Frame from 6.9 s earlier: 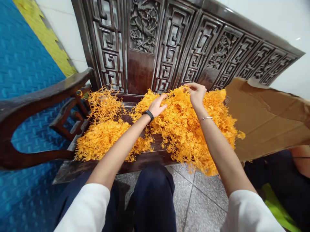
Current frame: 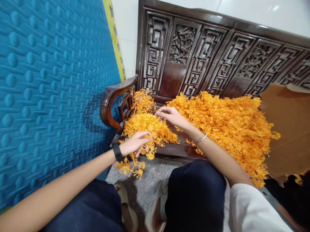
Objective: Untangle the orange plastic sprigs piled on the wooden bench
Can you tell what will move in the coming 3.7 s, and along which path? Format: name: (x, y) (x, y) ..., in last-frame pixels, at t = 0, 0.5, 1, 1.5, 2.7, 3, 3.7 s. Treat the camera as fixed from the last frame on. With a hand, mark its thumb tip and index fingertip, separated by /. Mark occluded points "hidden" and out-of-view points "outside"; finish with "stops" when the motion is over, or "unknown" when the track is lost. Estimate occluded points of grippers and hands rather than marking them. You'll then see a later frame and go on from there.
orange plastic sprig: (137, 158) (143, 156) (142, 160) (142, 166) (134, 158) (140, 158) (136, 157)
left hand: (153, 139)/(154, 138) (150, 141)/(143, 145) (155, 146)/(144, 123) (158, 137)/(156, 141) (145, 140)/(142, 144) (145, 140)/(143, 145) (143, 143)/(141, 148)
right hand: (156, 114)/(155, 117) (151, 131)/(149, 129) (154, 137)/(152, 128) (154, 130)/(155, 123) (163, 123)/(167, 123) (154, 126)/(153, 124) (154, 115)/(157, 116)

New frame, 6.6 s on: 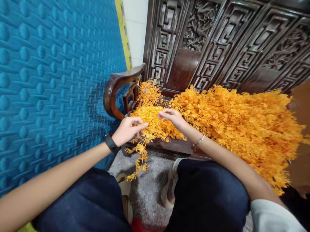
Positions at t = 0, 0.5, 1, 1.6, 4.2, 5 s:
orange plastic sprig: (139, 153) (142, 150) (134, 150) (132, 145) (146, 166) (149, 162)
left hand: (150, 126)/(143, 132) (148, 117)/(143, 124) (152, 128)/(146, 126) (156, 120)/(149, 121) (163, 150)/(166, 150) unknown
right hand: (159, 114)/(160, 116) (150, 125)/(149, 127) (148, 126)/(149, 123) (152, 116)/(158, 117) (137, 136)/(134, 136) (104, 167)/(105, 147)

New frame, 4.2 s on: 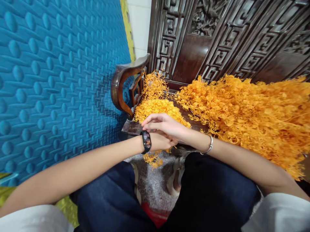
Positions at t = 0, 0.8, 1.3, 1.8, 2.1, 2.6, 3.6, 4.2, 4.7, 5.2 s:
orange plastic sprig: (154, 157) (158, 152) (161, 148) (138, 151) (141, 152) (147, 147) (151, 144) (148, 144) (154, 140) (157, 136)
right hand: (145, 128)/(143, 127) (116, 156)/(115, 138) (170, 86)/(160, 98) (156, 115)/(158, 113) (155, 107)/(161, 109) (159, 93)/(163, 99) (170, 104)/(168, 103) (167, 106)/(167, 99) (151, 119)/(151, 117) (154, 112)/(155, 115)

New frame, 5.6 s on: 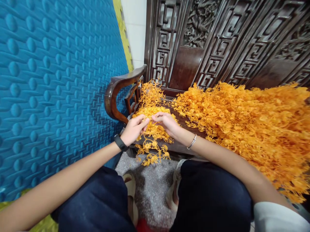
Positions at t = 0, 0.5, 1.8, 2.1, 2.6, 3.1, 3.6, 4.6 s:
orange plastic sprig: (152, 147) (149, 152) (154, 142) (150, 141) (162, 148) (157, 146) (149, 146) (142, 145)
left hand: (152, 120)/(146, 127) (150, 120)/(145, 126) (156, 127)/(151, 130) (157, 119)/(152, 122) (159, 130)/(156, 135) (153, 126)/(149, 131) (151, 121)/(147, 125) (138, 109)/(129, 101)
right hand: (153, 116)/(156, 116) (170, 108)/(173, 108) (149, 123)/(154, 123) (153, 113)/(155, 113) (178, 91)/(179, 92) (172, 113)/(172, 112) (172, 111)/(169, 106) (149, 119)/(153, 118)

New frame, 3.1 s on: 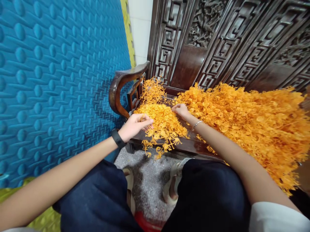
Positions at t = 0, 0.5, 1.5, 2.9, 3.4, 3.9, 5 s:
orange plastic sprig: (159, 140) (151, 140) (144, 139) (149, 153) (145, 142) (142, 140) (148, 143)
left hand: (156, 121)/(152, 126) (154, 116)/(150, 120) (142, 104)/(133, 96) (163, 121)/(161, 126) (152, 120)/(150, 123) (146, 113)/(144, 116) (154, 120)/(151, 124)
right hand: (172, 111)/(172, 110) (172, 109)/(170, 103) (153, 113)/(157, 113) (178, 97)/(183, 95) (163, 110)/(163, 108) (152, 110)/(151, 114) (152, 117)/(150, 116)

